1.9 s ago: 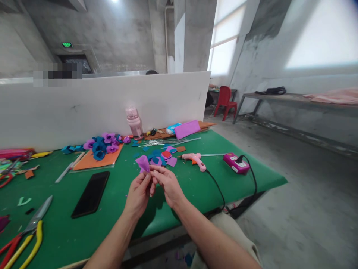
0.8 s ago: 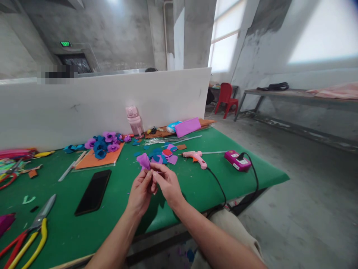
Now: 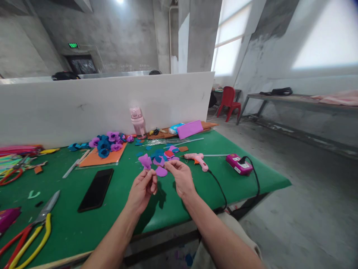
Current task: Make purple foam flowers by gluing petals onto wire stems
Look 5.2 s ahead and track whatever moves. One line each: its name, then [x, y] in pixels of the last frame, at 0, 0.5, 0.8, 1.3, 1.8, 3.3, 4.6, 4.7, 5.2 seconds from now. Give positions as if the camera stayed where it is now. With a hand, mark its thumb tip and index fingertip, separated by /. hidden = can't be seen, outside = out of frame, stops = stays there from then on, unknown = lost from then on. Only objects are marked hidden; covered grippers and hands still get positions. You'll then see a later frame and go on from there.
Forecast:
purple foam flower on wire stem: [145, 161] [150, 163] [154, 164] [156, 164] [153, 165] [144, 165] [154, 174] [154, 173] [157, 171]
left hand: [153, 172]/[155, 174] [157, 173]/[160, 176] [159, 175]/[160, 181] [161, 176]/[162, 183] [158, 176]/[161, 180] [145, 172]/[148, 173] [146, 175]/[150, 172] [146, 175]/[150, 173] [149, 175]/[153, 173]
right hand: [165, 163]/[165, 165] [165, 165]/[163, 162] [153, 177]/[157, 168] [156, 174]/[158, 173] [165, 165]/[160, 168] [162, 169]/[160, 170] [164, 162]/[158, 165] [164, 163]/[157, 165] [162, 168]/[158, 168]

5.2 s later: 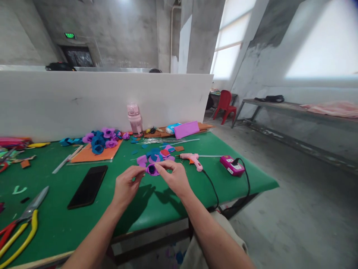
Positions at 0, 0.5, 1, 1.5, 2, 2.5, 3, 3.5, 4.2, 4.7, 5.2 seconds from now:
right hand: [157, 166]/[153, 167] [158, 166]/[154, 169] [158, 166]/[153, 168] [156, 165]/[152, 167] [157, 165]/[154, 168] [157, 166]/[156, 167] [157, 169]/[158, 167] [159, 168]/[160, 166] [156, 169]/[157, 165] [157, 166]/[158, 168] [157, 167]/[159, 169]

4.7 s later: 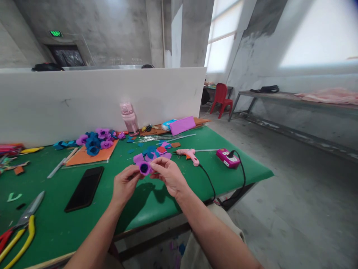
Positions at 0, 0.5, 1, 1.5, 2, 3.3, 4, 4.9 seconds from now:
purple foam flower on wire stem: [144, 168] [144, 169] [144, 168] [143, 168] [143, 172] [144, 163] [139, 160] [145, 167]
right hand: [150, 164]/[152, 166] [151, 165]/[153, 167] [150, 166]/[153, 167] [153, 162]/[155, 162] [154, 162]/[153, 166] [157, 159]/[156, 164] [155, 158]/[154, 163] [143, 175]/[144, 166]

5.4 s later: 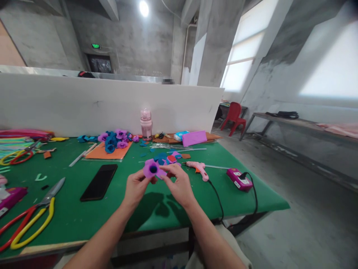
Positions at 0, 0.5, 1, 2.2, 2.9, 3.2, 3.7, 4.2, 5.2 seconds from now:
purple foam flower on wire stem: [153, 169] [136, 157] [136, 153] [144, 164] [150, 169] [152, 168] [158, 170] stops
pink hot glue gun: [199, 168] [199, 168] [199, 168] [200, 167] [201, 162] [193, 175] [183, 187] [176, 189] [172, 190]
purple foam petal: hidden hidden hidden [155, 183] [157, 188] [156, 191] [155, 192] stops
left hand: [155, 173]/[156, 178] [135, 166]/[137, 167] [133, 163]/[134, 162] [155, 179]/[152, 180] [157, 185]/[153, 183] [156, 187]/[153, 188] [153, 189]/[152, 190] stops
right hand: [163, 175]/[159, 168] [162, 169]/[161, 170] [162, 166]/[163, 168] [192, 165]/[191, 167] [203, 167]/[199, 170] [192, 179]/[185, 181] [179, 196]/[177, 192] [171, 199]/[169, 198] [168, 199]/[169, 202]

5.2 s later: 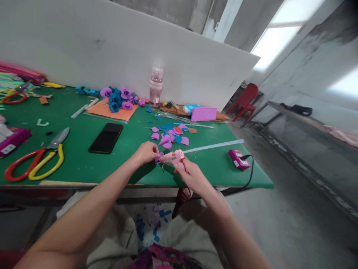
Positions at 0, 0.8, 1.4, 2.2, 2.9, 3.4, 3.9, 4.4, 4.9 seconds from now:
pink hot glue gun: [175, 158] [175, 157] [176, 157] [178, 156] [180, 156] [181, 156] [182, 155] [179, 156] [179, 156]
right hand: [176, 164]/[175, 166] [175, 164]/[174, 165] [177, 164]/[175, 159] [179, 163]/[177, 160] [182, 161]/[181, 162] [183, 162]/[181, 161] [184, 161]/[182, 161] [181, 162]/[180, 164] [181, 162]/[180, 164]

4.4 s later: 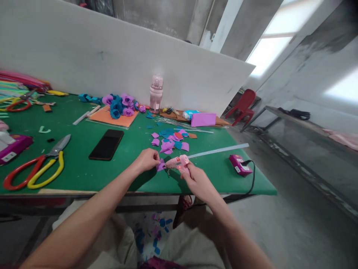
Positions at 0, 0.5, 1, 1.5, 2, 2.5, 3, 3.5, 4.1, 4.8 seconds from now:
purple foam flower on wire stem: [166, 146] [166, 146] [166, 146] [166, 146] [166, 146] [166, 146] [163, 141] [158, 134] [159, 129] [164, 131]
pink hot glue gun: [180, 162] [180, 162] [181, 162] [179, 163] [177, 163] [186, 162] [195, 157] [200, 148] [201, 149] [207, 151]
purple foam petal: [161, 165] [161, 165] [161, 165] [160, 165] [160, 165] [161, 165] [165, 162] [166, 155] [166, 152] [174, 144]
left hand: [158, 163]/[158, 164] [159, 162]/[158, 164] [159, 163]/[158, 164] [159, 163]/[158, 164] [159, 163]/[158, 164] [159, 163]/[159, 164] [166, 160]/[160, 159] [166, 153]/[160, 153] [165, 150]/[158, 149] [166, 140]/[165, 142]
right hand: [182, 169]/[181, 171] [182, 169]/[181, 171] [184, 169]/[182, 169] [181, 171]/[179, 171] [179, 171]/[177, 170] [186, 168]/[184, 173] [195, 164]/[192, 166] [201, 154]/[203, 152] [199, 141]/[197, 143] [175, 143]/[176, 146]

